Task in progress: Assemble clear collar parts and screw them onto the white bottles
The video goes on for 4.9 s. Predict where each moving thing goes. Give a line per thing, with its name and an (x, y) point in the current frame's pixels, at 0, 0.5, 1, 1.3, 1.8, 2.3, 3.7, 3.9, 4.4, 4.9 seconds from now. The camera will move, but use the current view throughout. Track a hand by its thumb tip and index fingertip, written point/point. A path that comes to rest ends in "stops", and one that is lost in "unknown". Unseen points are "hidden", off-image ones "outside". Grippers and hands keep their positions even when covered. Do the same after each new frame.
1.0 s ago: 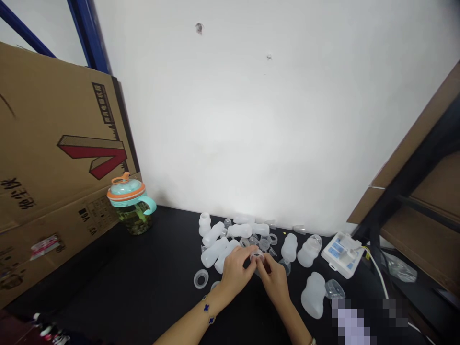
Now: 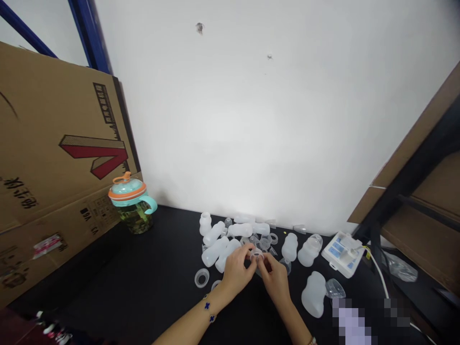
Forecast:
right hand: (258, 256)/(256, 263) (259, 256)/(259, 249) (258, 258)/(256, 250) (257, 258)/(255, 252) (258, 257)/(257, 251) (259, 255)/(257, 256) (259, 256)/(257, 254) stops

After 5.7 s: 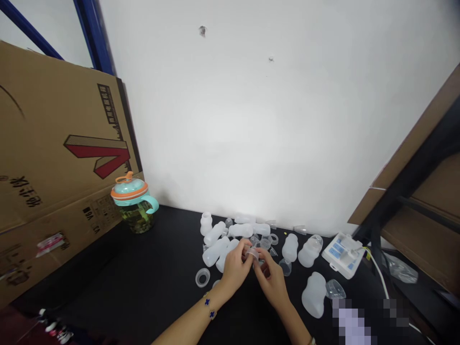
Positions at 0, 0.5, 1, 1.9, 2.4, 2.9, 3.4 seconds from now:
left hand: (252, 252)/(253, 248) (251, 250)/(247, 253) (251, 249)/(247, 254) (256, 251)/(254, 244) (258, 254)/(256, 247) (258, 250)/(262, 245) (253, 242)/(262, 257)
right hand: (255, 261)/(253, 251) (254, 266)/(251, 252) (254, 265)/(251, 253) (261, 257)/(263, 241) (259, 257)/(255, 254) (263, 254)/(262, 249) (262, 256)/(259, 256)

